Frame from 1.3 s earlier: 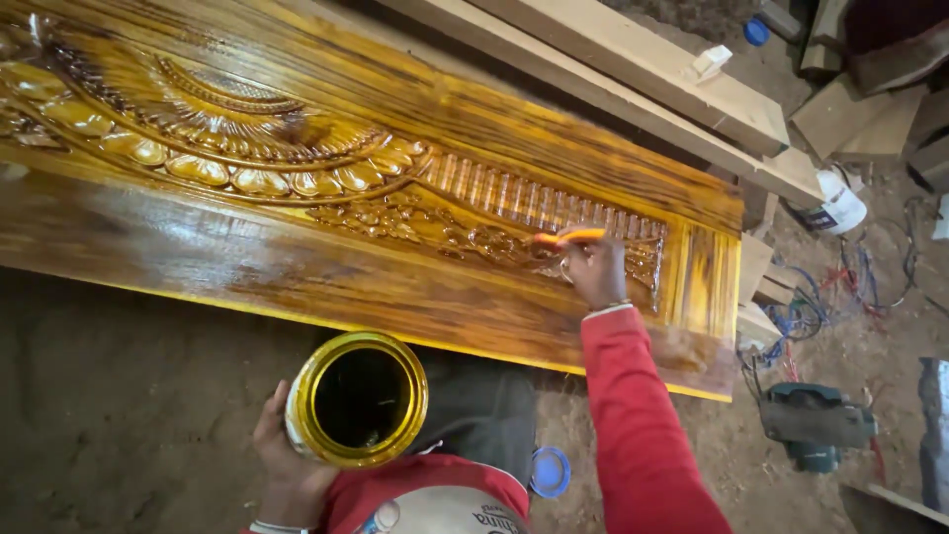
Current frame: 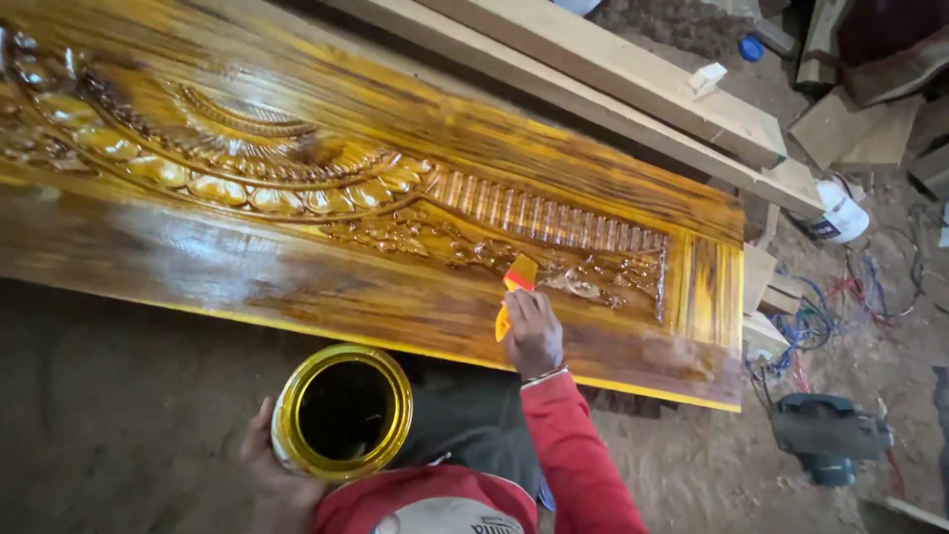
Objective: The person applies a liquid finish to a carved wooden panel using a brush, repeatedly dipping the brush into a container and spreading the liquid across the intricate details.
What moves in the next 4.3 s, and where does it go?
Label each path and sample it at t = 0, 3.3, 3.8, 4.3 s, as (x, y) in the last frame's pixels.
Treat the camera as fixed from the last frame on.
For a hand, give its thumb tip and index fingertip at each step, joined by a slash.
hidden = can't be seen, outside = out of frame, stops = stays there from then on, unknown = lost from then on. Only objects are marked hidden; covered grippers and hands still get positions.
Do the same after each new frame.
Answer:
orange-handled paintbrush: (515, 292) (599, 238) (613, 249) (598, 266)
open varnish can with gold rim: (341, 412) hidden hidden (365, 436)
right hand: (514, 315)/(507, 292) (598, 240)/(599, 233) (607, 249)/(606, 244) (595, 263)/(589, 261)

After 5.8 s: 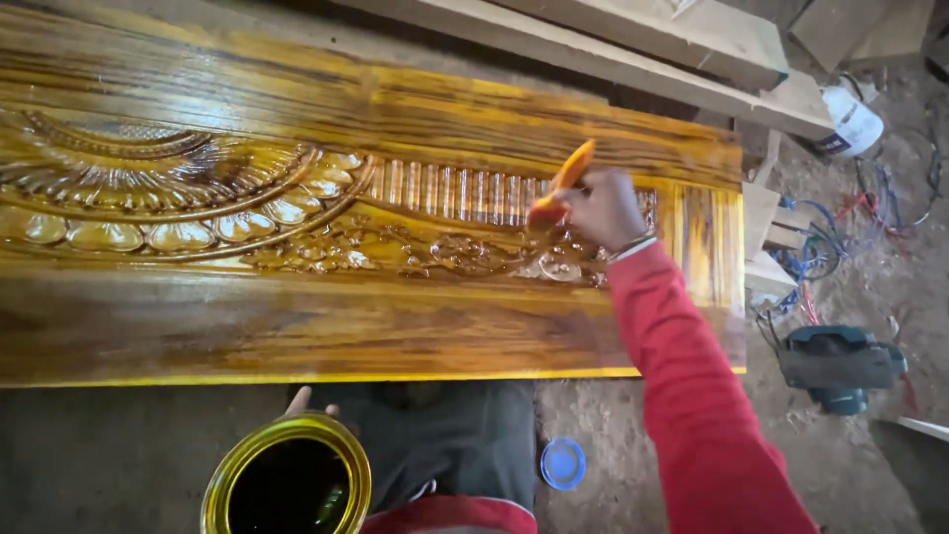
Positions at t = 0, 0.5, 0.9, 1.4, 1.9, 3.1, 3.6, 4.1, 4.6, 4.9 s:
orange-handled paintbrush: (560, 187) (559, 186) (575, 185) (541, 207) (570, 399) (558, 401) (465, 256) (419, 210) (433, 182) (422, 199)
open varnish can with gold rim: hidden hidden hidden (328, 450) (335, 436) (368, 426) (330, 444) (278, 451) (269, 452) (258, 450)
right hand: (557, 191)/(553, 185) (554, 190)/(552, 186) (563, 196)/(563, 192) (537, 213)/(533, 206) (576, 393)/(578, 377) (587, 392)/(581, 386) (463, 259)/(462, 250) (419, 205)/(426, 202) (422, 179)/(431, 176) (416, 205)/(427, 203)

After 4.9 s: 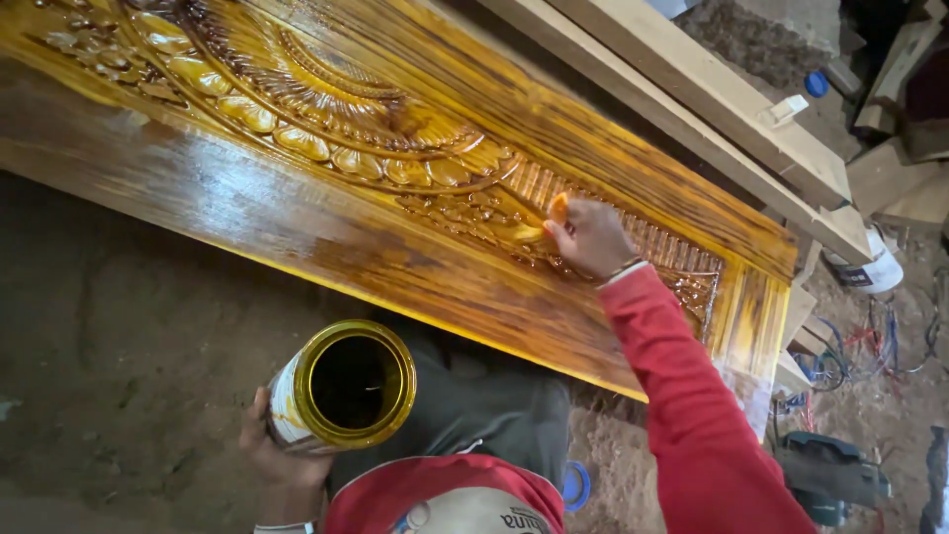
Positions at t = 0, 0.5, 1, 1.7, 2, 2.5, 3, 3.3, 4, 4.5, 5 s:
orange-handled paintbrush: (552, 217) (586, 207) (557, 242) (525, 224) (481, 229) (536, 256) (656, 303) (652, 315) (628, 389) (571, 396) (615, 403)
open varnish can with gold rim: (341, 390) (341, 389) (337, 389) (317, 412) (308, 417) (327, 413) (342, 410) (382, 394) (469, 373) (486, 387) (476, 380)
left hand: (258, 394)/(300, 364) (258, 394)/(300, 366) (260, 390)/(305, 360) (229, 418)/(269, 383) (223, 426)/(262, 392) unknown
right hand: (545, 220)/(553, 222) (583, 210)/(583, 210) (555, 248)/(560, 245) (517, 230)/(522, 227) (488, 235)/(487, 228) (535, 264)/(537, 264) (661, 301)/(660, 304) (666, 310)/(669, 311) (637, 388)/(639, 383) (555, 394)/(560, 387) (614, 403)/(611, 395)

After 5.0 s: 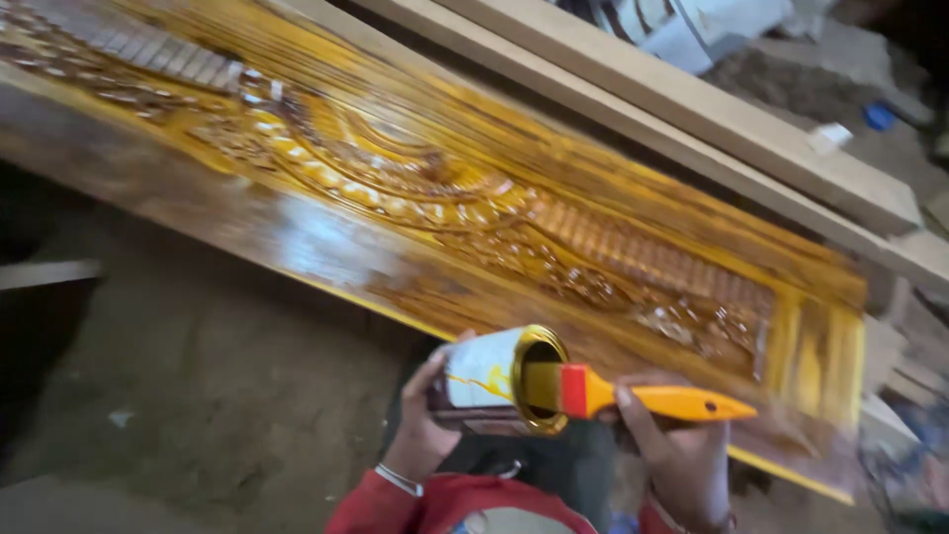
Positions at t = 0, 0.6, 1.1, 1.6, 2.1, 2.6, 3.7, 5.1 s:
orange-handled paintbrush: (626, 396) (647, 407) (669, 469) (663, 398) (622, 450) (762, 406) (723, 377) (743, 350)
open varnish can with gold rim: (500, 383) (493, 382) (503, 386) (499, 387) (494, 380) (465, 378) (460, 386) (439, 391)
left hand: (439, 357)/(474, 338) (432, 354)/(474, 341) (442, 356)/(485, 342) (435, 355)/(483, 337) (433, 349)/(474, 338) (408, 352)/(443, 343) (402, 358)/(438, 351) (378, 369)/(417, 358)
right hand: (624, 395)/(623, 390) (667, 410)/(667, 399) (680, 519)/(665, 489) (680, 403)/(681, 387) (643, 463)/(636, 458) (781, 411)/(784, 406) (731, 376)/(743, 379) (740, 352)/(741, 344)

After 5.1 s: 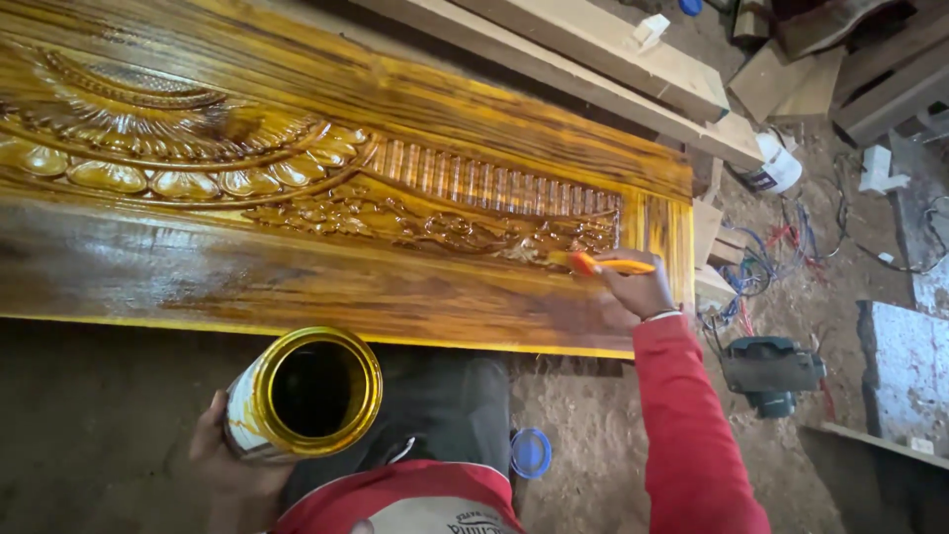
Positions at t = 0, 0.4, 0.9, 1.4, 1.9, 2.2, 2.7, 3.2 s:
orange-handled paintbrush: (599, 266) (589, 263) (607, 248) (601, 254) (588, 241) (556, 252) (563, 253) (601, 245)
open varnish can with gold rim: (304, 395) (304, 401) (303, 398) (298, 390) (292, 391) (288, 393) (284, 392) (292, 395)
right hand: (597, 268)/(597, 260) (590, 265)/(590, 259) (605, 242)/(608, 242) (605, 243)/(608, 249) (587, 232)/(591, 242) (555, 246)/(565, 254) (569, 240)/(575, 251) (594, 237)/(599, 248)

